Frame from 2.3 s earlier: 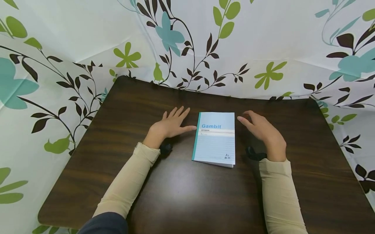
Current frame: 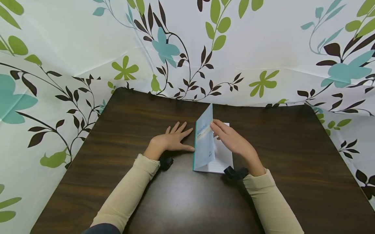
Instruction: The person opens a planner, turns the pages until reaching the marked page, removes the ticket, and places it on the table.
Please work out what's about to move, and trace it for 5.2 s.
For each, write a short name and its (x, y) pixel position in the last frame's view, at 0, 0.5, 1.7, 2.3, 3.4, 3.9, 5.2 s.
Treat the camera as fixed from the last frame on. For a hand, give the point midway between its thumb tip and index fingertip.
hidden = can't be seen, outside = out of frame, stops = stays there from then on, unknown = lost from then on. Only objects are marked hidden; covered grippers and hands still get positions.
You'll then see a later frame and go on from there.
light blue Gambit notebook: (211, 146) (209, 146) (200, 142) (193, 144) stops
left hand: (192, 139) (180, 133) (167, 121) (157, 134) (158, 141) unknown
right hand: (210, 123) (193, 127) (185, 139) (203, 142) (223, 134) (223, 135) (223, 129)

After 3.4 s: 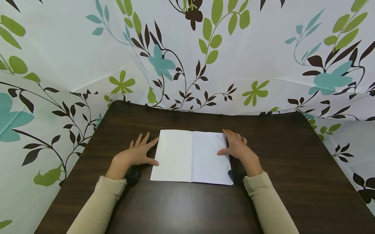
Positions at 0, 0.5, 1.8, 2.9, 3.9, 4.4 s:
right hand: (220, 142) (220, 143) (220, 137) (218, 144) (219, 139) (211, 135)

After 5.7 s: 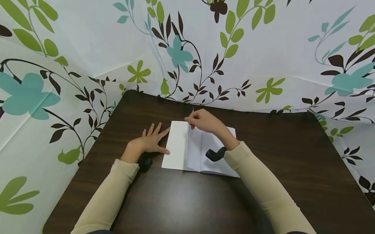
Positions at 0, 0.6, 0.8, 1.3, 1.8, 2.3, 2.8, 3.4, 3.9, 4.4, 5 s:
right hand: (187, 124) (171, 132) (171, 133) (170, 136) (174, 137) (190, 134) (202, 136) (219, 137) (227, 137) (228, 137) (230, 139)

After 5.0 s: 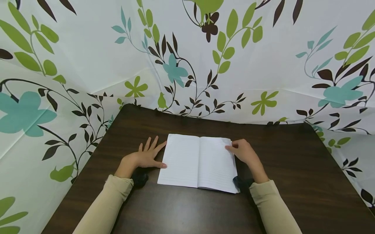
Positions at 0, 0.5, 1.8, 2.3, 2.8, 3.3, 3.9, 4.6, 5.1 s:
right hand: (227, 150) (226, 152) (215, 141) (205, 139) (194, 139) (179, 143) (171, 146) (167, 149) (166, 148)

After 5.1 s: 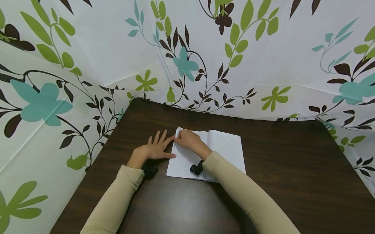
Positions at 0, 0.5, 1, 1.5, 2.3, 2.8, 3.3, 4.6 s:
right hand: (175, 142) (181, 142) (194, 139) (208, 142) (234, 145) (236, 149) (237, 150) (236, 135)

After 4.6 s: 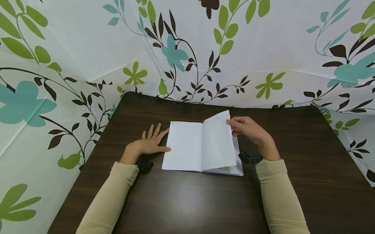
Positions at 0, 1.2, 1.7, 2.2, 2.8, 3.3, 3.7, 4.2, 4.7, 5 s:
right hand: (229, 127) (203, 122) (187, 123) (176, 128) (171, 131) (169, 133) (168, 133) (172, 133) (218, 125) (231, 136)

